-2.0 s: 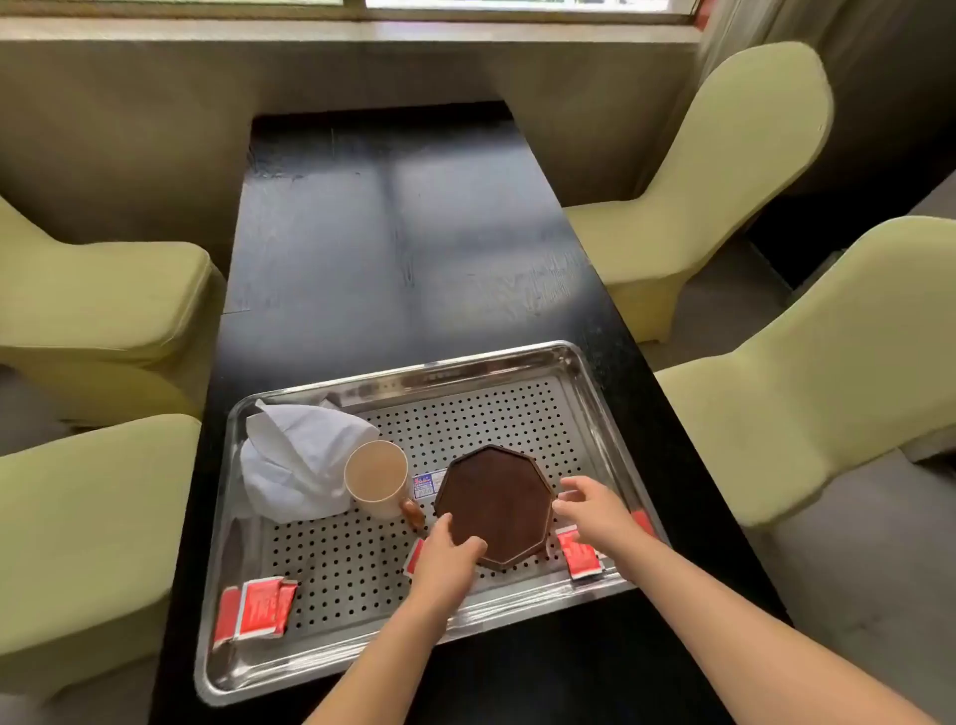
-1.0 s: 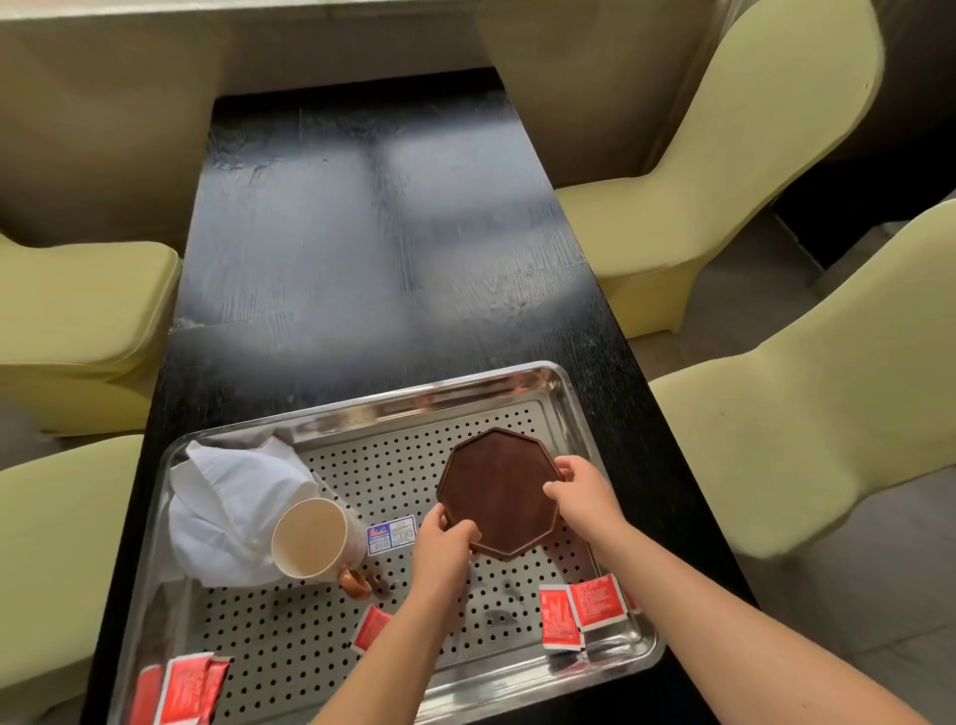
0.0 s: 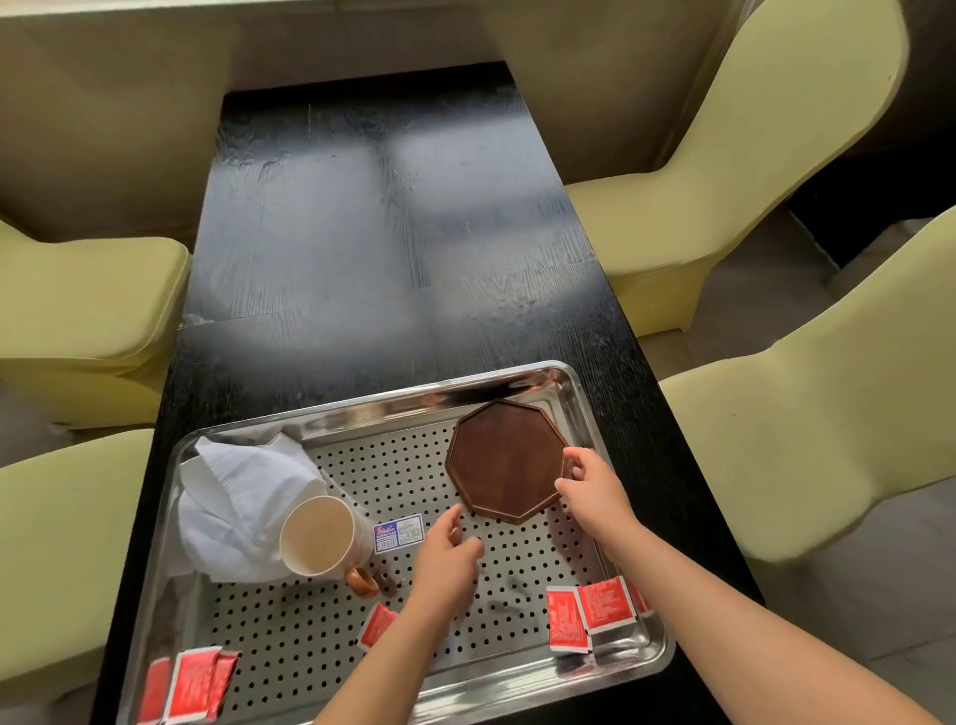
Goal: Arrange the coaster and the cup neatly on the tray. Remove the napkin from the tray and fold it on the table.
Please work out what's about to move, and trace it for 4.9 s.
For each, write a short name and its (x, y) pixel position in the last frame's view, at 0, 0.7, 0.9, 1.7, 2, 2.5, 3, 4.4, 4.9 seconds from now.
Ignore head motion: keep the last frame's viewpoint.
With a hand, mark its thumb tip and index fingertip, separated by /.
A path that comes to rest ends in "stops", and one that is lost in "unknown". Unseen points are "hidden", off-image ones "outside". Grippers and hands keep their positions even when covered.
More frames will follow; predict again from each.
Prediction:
beige mug with brown handle: (327, 540) (327, 540) (327, 539) (457, 464) (501, 439) stops
left hand: (474, 548)/(460, 500) (352, 698)/(326, 667) (351, 703)/(320, 668) (345, 693)/(319, 648) (343, 693)/(317, 645) (343, 695)/(317, 647) (338, 705)/(319, 662) outside/(278, 687) outside/(273, 695)
right hand: (562, 480)/(564, 445) (382, 589)/(392, 554) (345, 599)/(360, 580) (469, 519)/(468, 526) (511, 486)/(508, 493) (514, 488)/(518, 494) (520, 521)/(527, 506) (190, 579)/(230, 471) (282, 525)/(275, 503)

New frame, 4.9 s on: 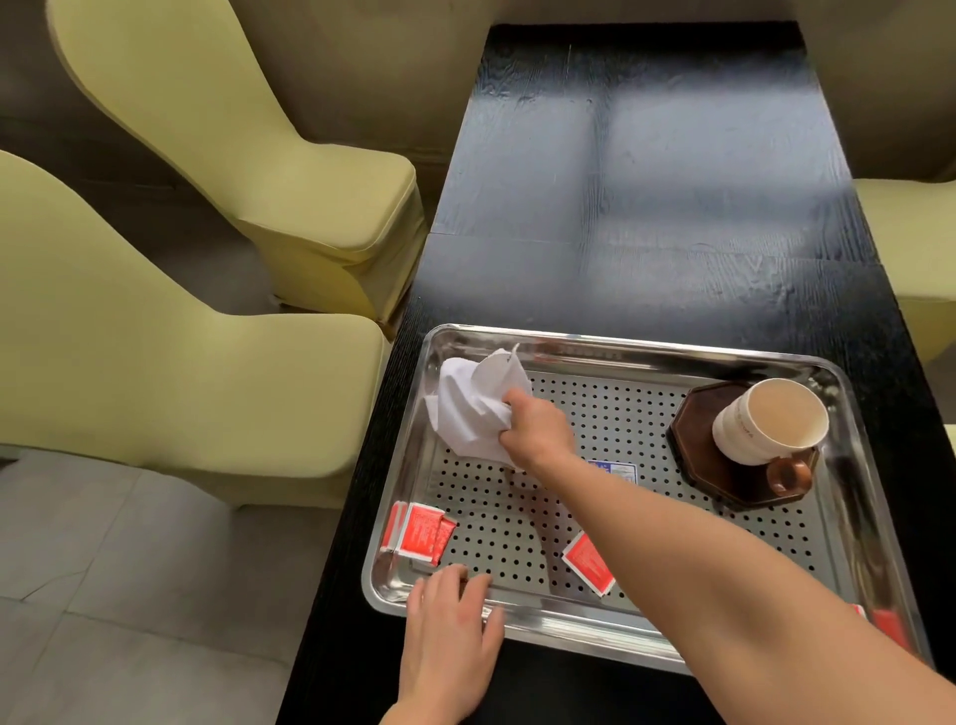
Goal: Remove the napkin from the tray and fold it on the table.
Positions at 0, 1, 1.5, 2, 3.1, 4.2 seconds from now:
white cloth napkin: (476, 407) (663, 710) outside outside stops
perforated steel tray: (635, 487) (635, 487) (635, 487) (635, 487) (636, 414) (639, 362)
left hand: (497, 600)/(492, 567) (498, 657)/(493, 595) (504, 668)/(501, 606) (478, 619)/(471, 624) (489, 517)/(482, 508) (543, 548)/(536, 531)
right hand: (513, 429)/(507, 407) outside outside (799, 718)/(792, 710) (773, 569)/(774, 554) (726, 593)/(737, 562)

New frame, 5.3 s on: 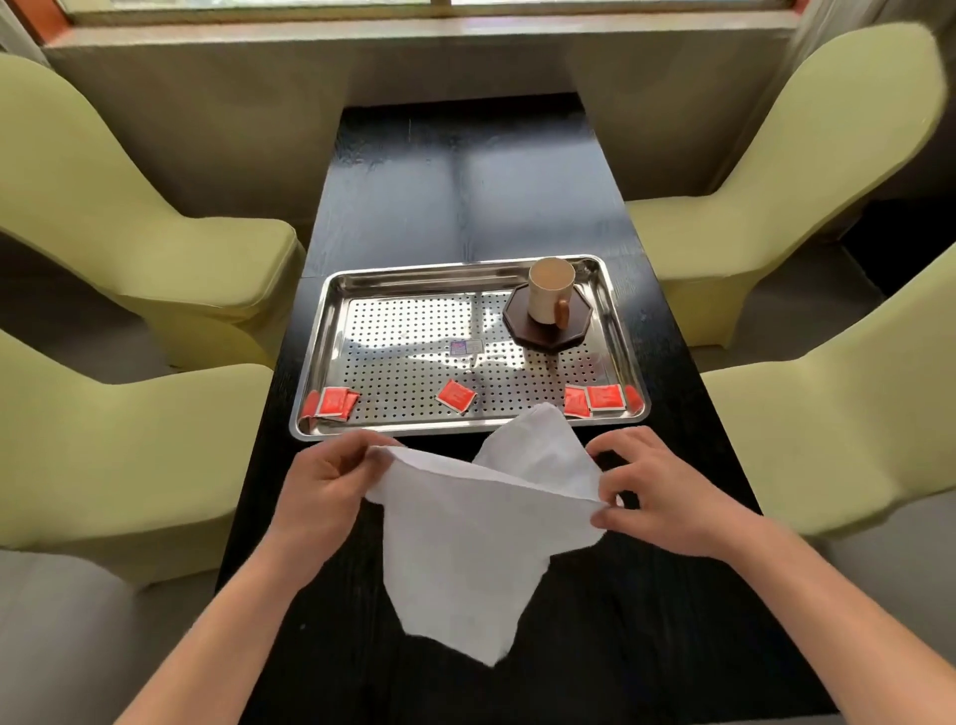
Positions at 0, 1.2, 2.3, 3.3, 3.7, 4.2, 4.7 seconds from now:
white cloth napkin: (481, 523) (510, 546) (509, 554) (470, 538) (463, 585) (476, 624) (469, 530)
left hand: (389, 451)/(407, 452) (586, 664)/(591, 637) (355, 583)/(354, 582) (270, 592)/(268, 588) (266, 659)/(266, 653) (294, 696)/(296, 700) (303, 487)/(300, 489)
right hand: (587, 527)/(611, 525) (616, 630)/(593, 622) (654, 615)/(644, 595) (674, 547)/(669, 541) (675, 580)/(669, 585) (703, 616)/(702, 632) (624, 453)/(618, 452)

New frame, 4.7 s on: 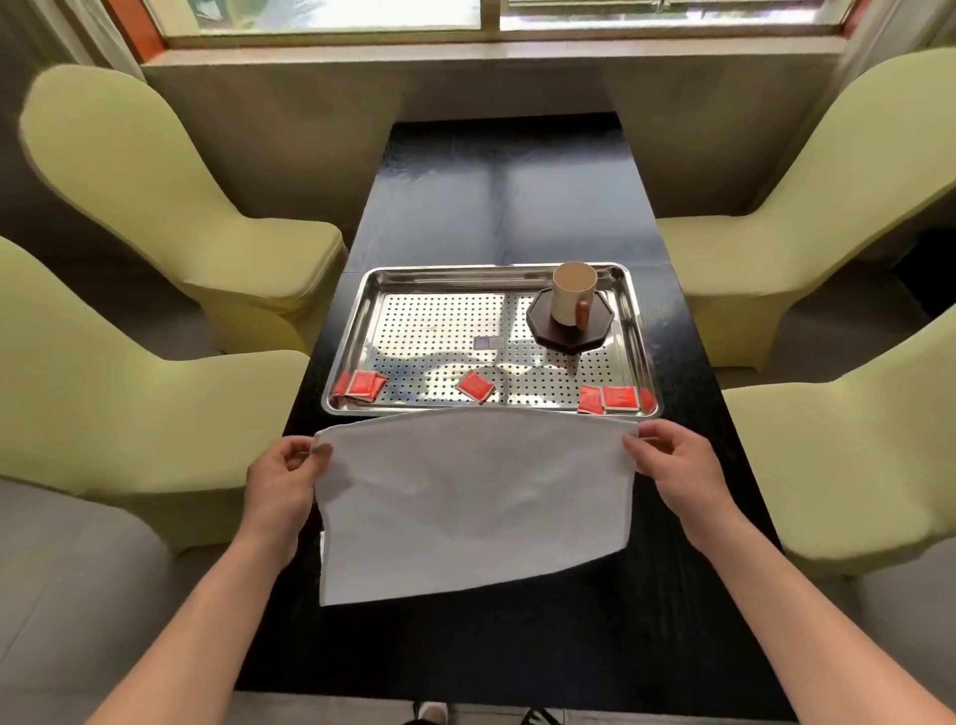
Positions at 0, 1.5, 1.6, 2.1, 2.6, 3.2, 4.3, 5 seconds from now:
white cloth napkin: (475, 499) (468, 549) (468, 549) (468, 537) (465, 544) (468, 544) (480, 532) (478, 530)
left hand: (329, 441)/(326, 444) (304, 534)/(306, 535) (308, 522)/(311, 525) (339, 472)/(334, 472) (321, 544)/(305, 537) (346, 570)/(341, 574) (351, 578)/(344, 573) (354, 568)/(347, 564)
right hand: (624, 436)/(618, 434) (623, 516)/(614, 522) (618, 509)/(611, 515) (595, 468)/(591, 468) (613, 544)/(625, 531) (615, 599)/(630, 585) (626, 594)/(638, 574) (490, 561)/(490, 543)

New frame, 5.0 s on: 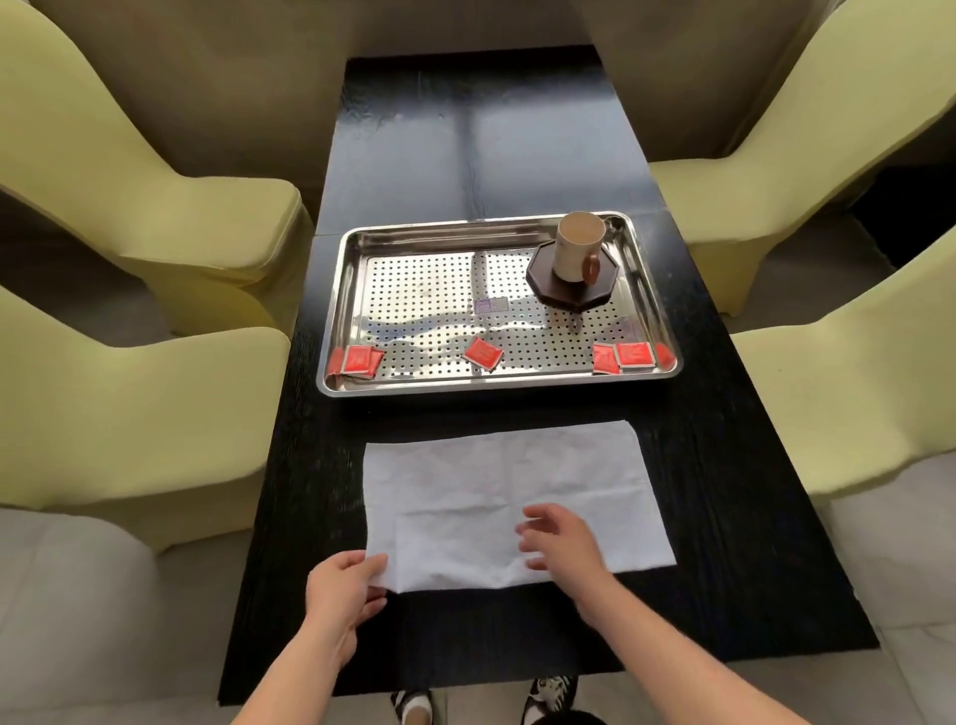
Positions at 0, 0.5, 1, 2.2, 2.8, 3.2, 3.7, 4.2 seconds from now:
white cloth napkin: (508, 505) (559, 490) (562, 484) (581, 497) (583, 500) (582, 506) (589, 520) (592, 511)
left hand: (382, 560)/(374, 556) (492, 504)/(495, 511) (592, 530)/(591, 522) (613, 613)/(630, 576) (536, 557)/(532, 572) (526, 568)/(527, 568) (508, 595)/(530, 572) (548, 566)/(546, 509)
right hand: (528, 537)/(524, 517) (517, 477)/(508, 486) (578, 455)/(576, 466) (653, 535)/(651, 510) (650, 547)/(663, 555) (666, 569)/(666, 562) (693, 587)/(668, 565) (675, 545)/(667, 535)

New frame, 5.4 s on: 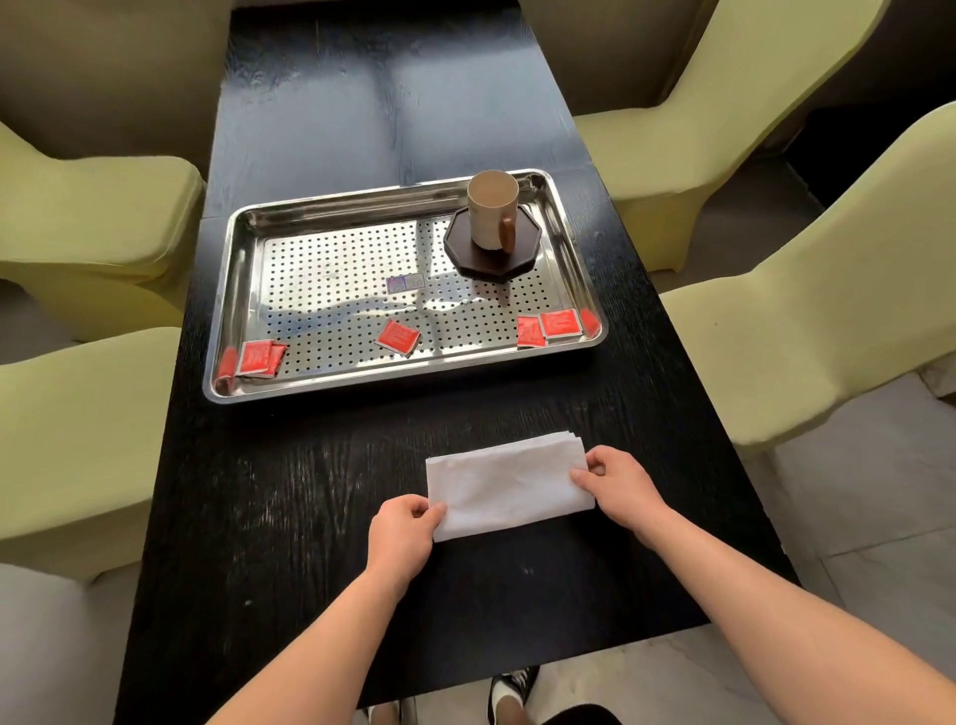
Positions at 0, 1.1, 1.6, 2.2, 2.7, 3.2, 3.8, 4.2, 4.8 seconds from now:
white cloth napkin: (508, 486) (497, 481) (501, 480) (503, 482) (504, 481) (507, 480) (513, 477) (521, 473) (548, 451)
left hand: (441, 504)/(440, 525) (487, 527)/(449, 475) (486, 515)/(449, 462) (443, 507)/(431, 523) (443, 501)/(422, 503) (441, 508)/(445, 503) (463, 495)/(466, 478) (479, 489)/(475, 469) (555, 463)/(543, 432)
right hand: (572, 469)/(576, 473) (497, 508)/(511, 445) (541, 484)/(558, 430) (553, 535)/(552, 492) (487, 479)/(500, 444) (512, 529)/(510, 494) (504, 477)/(502, 451) (523, 505)/(515, 458) (580, 466)/(565, 461)

